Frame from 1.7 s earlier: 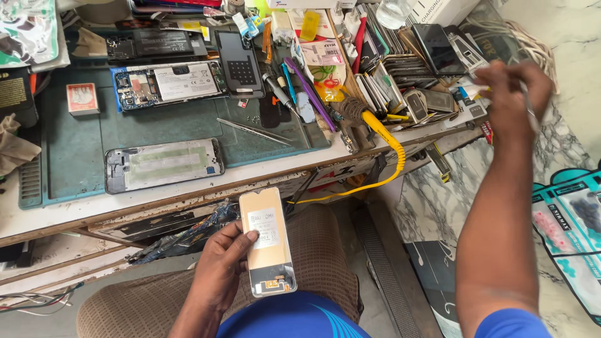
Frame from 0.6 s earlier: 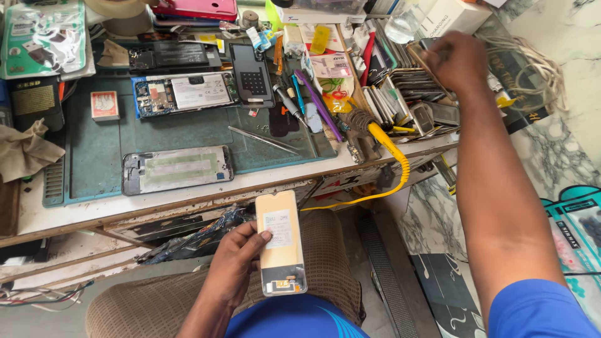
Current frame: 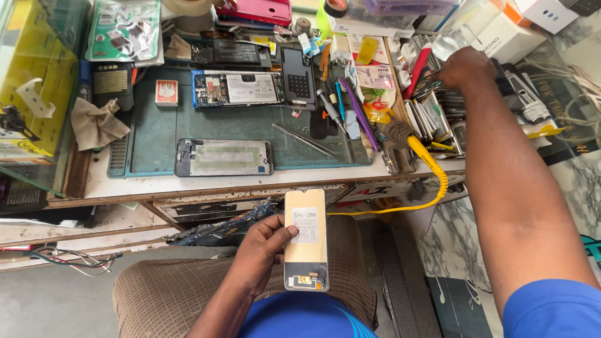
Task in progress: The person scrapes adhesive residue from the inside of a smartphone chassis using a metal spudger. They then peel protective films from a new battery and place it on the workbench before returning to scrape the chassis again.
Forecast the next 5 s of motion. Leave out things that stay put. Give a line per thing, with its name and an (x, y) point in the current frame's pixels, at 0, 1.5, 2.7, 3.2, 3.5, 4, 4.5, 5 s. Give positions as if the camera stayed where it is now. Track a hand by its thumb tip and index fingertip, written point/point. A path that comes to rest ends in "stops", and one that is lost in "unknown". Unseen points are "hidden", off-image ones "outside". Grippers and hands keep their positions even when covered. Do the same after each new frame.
tan-backed phone screen with label: (305, 239) (286, 221) (288, 230) (279, 249) (269, 258) (271, 255) stops
plain silver-backed phone screen: hidden (403, 181) (343, 207) (323, 207) (290, 216) stops
metal spudger: hidden (432, 261) (393, 270) (375, 260) (340, 258) (358, 224) (377, 236) (376, 239)
left hand: (294, 228)/(300, 228) (271, 223)/(277, 215) (279, 228)/(283, 216) (259, 216)/(283, 224) (267, 219)/(286, 224) (265, 219)/(284, 230) stops
right hand: (426, 78)/(453, 73) (403, 229)/(396, 212) (362, 238)/(360, 242) (345, 239)/(342, 244) (313, 248)/(318, 253) (366, 224)/(339, 201) (342, 227)/(338, 219) (334, 228)/(332, 218)

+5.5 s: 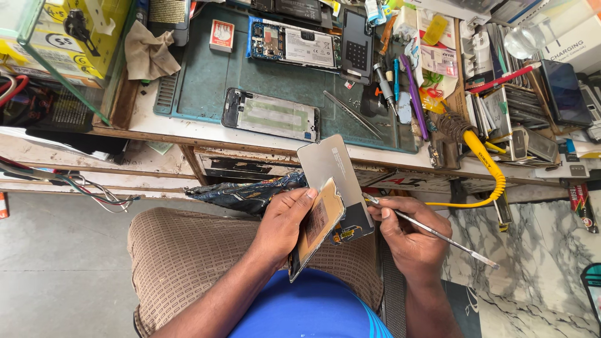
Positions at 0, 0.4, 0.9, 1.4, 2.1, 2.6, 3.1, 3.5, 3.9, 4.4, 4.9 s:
tan-backed phone screen with label: (316, 228) (315, 228) (314, 228) (314, 231) (321, 233) (322, 230) (326, 229) (330, 227) (330, 227) (339, 225) (339, 229)
plain silver-backed phone screen: (336, 189) (337, 190) (337, 190) (338, 193) (342, 195) (345, 191) (341, 183) (347, 182) (347, 183) (350, 179) (341, 177)
metal spudger: (430, 230) (432, 230) (431, 230) (432, 231) (429, 231) (475, 234) (426, 233) (431, 235) (442, 247) (435, 244) (434, 239)
left hand: (311, 192)/(327, 206) (312, 193)/(329, 206) (312, 191)/(331, 204) (313, 196)/(332, 207) (319, 197)/(332, 213) (321, 194)/(335, 209) (321, 193)/(332, 210) (326, 192)/(339, 206) (327, 190)/(337, 209) (334, 190)/(340, 209) (328, 194)/(326, 210)
right hand: (383, 209)/(382, 201) (387, 211)/(385, 202) (386, 212)/(385, 202) (386, 213)/(385, 204) (392, 214)/(389, 204) (460, 201)/(457, 187) (397, 208)/(397, 200) (413, 213)/(405, 205) (430, 224)/(429, 220) (421, 227)/(422, 225) (427, 217)/(408, 208)

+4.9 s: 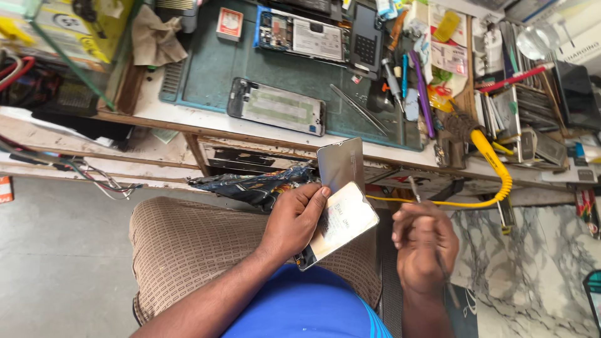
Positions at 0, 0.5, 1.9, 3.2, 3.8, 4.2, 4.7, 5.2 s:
tan-backed phone screen with label: (337, 225) (338, 234) (317, 246) (332, 244) (323, 238) (326, 234) (349, 236) (340, 229)
plain silver-backed phone screen: (342, 174) (348, 182) (345, 196) (357, 197) (347, 191) (350, 190) (368, 179) (340, 163)
printed silver phone screen with long orange flex cable: hidden hidden hidden hidden (528, 49) (590, 15) (464, 126) (371, 176)
metal spudger: (433, 239) (402, 237) (573, 41) hidden (567, 48) outside (541, 206) (445, 224)
left hand: (328, 190)/(325, 206) (328, 200)/(326, 215) (333, 205)/(343, 211) (348, 204)/(358, 207) (337, 199)/(346, 202) (339, 197)/(350, 201) (360, 194)/(364, 201) (356, 191)/(362, 190)
right hand: (427, 217)/(408, 207) (371, 216)/(378, 205) (556, 30)/(551, 34) (494, 79)/(525, 66) (548, 49)/(568, 47) outside (505, 169)/(536, 184) (420, 198)/(430, 200)

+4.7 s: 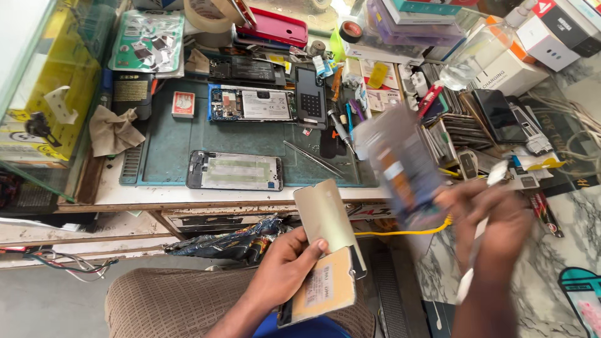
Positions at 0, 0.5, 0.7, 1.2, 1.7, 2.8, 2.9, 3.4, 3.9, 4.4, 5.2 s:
tan-backed phone screen with label: (319, 289) (310, 282) (305, 281) (305, 294) (298, 292) (293, 289) (293, 288) (308, 305) (304, 300) (308, 310) (313, 314)
plain silver-backed phone screen: (329, 228) (301, 216) (300, 219) (305, 239) (291, 232) (294, 247) (293, 246) (301, 245) (302, 242) (306, 249) (311, 255)
printed silver phone screen with long orange flex cable: (402, 167) (331, 224) (332, 228) (335, 242) (326, 237) (318, 233) (318, 232) (327, 241) (331, 247) (333, 252) (339, 260)
metal spudger: (481, 232) (405, 261) (434, 252) (393, 223) (414, 248) (427, 294) (422, 297) (397, 280) (404, 279) (370, 282) (366, 271)
left hand: (323, 244)/(329, 250) (319, 242)/(327, 238) (317, 244)/(327, 241) (318, 257)/(327, 254) (310, 254)/(319, 250) (304, 252)/(313, 249) (303, 251)/(314, 249) (315, 263)/(324, 260) (313, 256)/(318, 261) (318, 268)/(318, 276) (322, 273)/(321, 282)
right hand: (445, 201)/(472, 212) (379, 239)/(388, 239) (413, 222)/(398, 209) (358, 214)/(358, 207) (373, 242)/(371, 236) (384, 281)/(383, 277) (378, 287)/(377, 282) (357, 261)/(363, 246) (374, 248)/(374, 224) (333, 265)/(331, 252) (331, 254)/(329, 239)

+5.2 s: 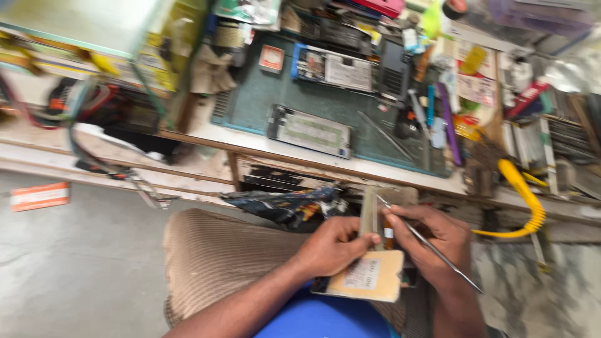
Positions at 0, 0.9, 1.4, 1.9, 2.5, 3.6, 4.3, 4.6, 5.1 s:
tan-backed phone screen with label: (360, 275) (360, 273) (357, 267) (337, 242) (337, 256) (343, 263) (365, 280) (365, 297) (355, 289)
plain silver-backed phone screen: (368, 221) (367, 222) (364, 216) (334, 188) (338, 199) (345, 203) (378, 210) (410, 214) (386, 221)
printed silver phone screen with long orange flex cable: (396, 231) (396, 234) (394, 230) (369, 193) (369, 211) (377, 218) (438, 224) (400, 237) (412, 220)
metal spudger: (429, 244) (459, 241) (478, 240) (494, 249) (546, 259) hidden (506, 282) (460, 271) (478, 278)
left hand: (377, 239)/(373, 248) (376, 238)/(377, 244) (377, 232)/(378, 237) (350, 200)/(357, 204) (351, 217)/(358, 222) (362, 224)/(369, 227) (388, 234)/(391, 239) (388, 251)/(388, 261) (375, 242)/(379, 251)
right hand: (394, 220)/(396, 206) (503, 226)/(500, 205) (447, 222)/(443, 210) (483, 233)/(474, 250) (543, 234)/(520, 242) outside (467, 245)/(470, 233) (432, 245)/(430, 227) (452, 236)/(437, 220)

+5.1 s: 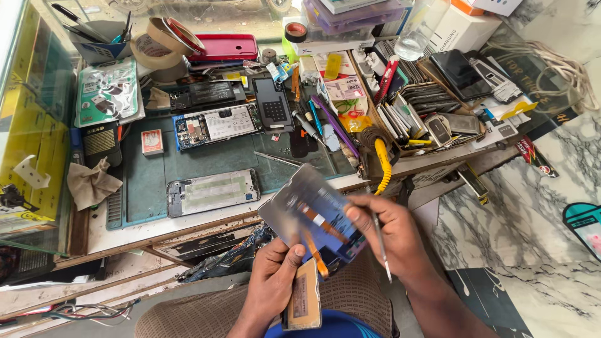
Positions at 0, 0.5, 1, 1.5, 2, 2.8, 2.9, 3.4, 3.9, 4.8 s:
tan-backed phone screen with label: (301, 299) (299, 296) (300, 299) (301, 294) (283, 262) (241, 278) (239, 280) (227, 278) (222, 240) (192, 259)
plain silver-backed phone screen: (299, 228) (409, 98) (402, 47) (408, 52) (401, 58) stops
printed silver phone screen with long orange flex cable: (321, 216) (421, 87) (409, 41) (416, 46) (403, 49) stops
metal spudger: (380, 239) (481, 97) (420, 53) (440, 56) (381, 101) (264, 193) (262, 194) (260, 172) (270, 168) (264, 168)
gray smartphone chassis with green adhesive strips: (213, 192) (213, 192) (213, 192) (213, 192) (213, 192) (213, 192) (213, 192) (205, 171) (209, 163) (206, 163)
left hand: (302, 248)/(311, 254) (303, 246)/(318, 235) (303, 253)/(319, 247) (307, 248)/(324, 246) (268, 228)/(302, 232) (220, 242)/(253, 255) (220, 243)/(252, 256) (212, 236)/(204, 207) (210, 211)/(187, 178) (161, 232)/(196, 230)
right hand: (347, 216)/(335, 207) (471, 93)/(456, 86) (426, 38)/(425, 28) (432, 51)/(449, 32) (430, 140)/(422, 154) (244, 224)/(236, 178) (240, 219)/(233, 177) (231, 171)/(237, 164) (240, 149)/(238, 151) (237, 161)/(234, 152)

